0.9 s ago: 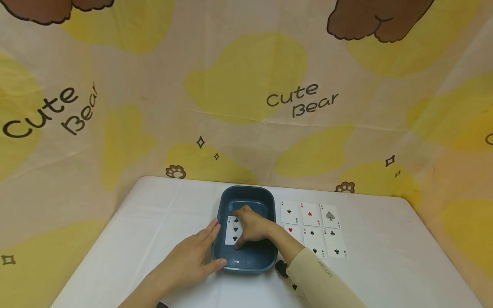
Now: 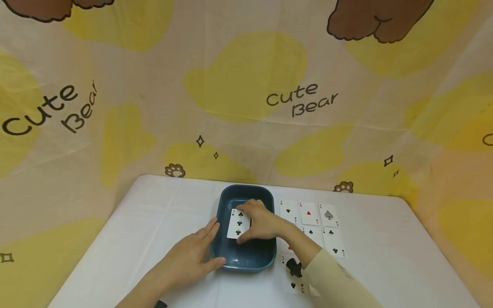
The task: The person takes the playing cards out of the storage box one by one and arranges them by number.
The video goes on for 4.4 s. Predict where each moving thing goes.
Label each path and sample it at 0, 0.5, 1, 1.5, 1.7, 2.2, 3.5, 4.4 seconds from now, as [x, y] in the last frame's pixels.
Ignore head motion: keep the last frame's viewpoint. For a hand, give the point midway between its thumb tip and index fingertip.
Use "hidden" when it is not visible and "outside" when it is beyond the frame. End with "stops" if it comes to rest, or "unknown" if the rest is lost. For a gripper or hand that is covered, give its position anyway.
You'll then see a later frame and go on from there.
three of clubs playing card: [239, 224] [249, 224] [261, 230] [278, 233] [285, 236] [301, 243] [339, 261] [343, 274]
right hand: [233, 225] [244, 226] [255, 231] [272, 235] [278, 238] [296, 244] [333, 262] [336, 277]

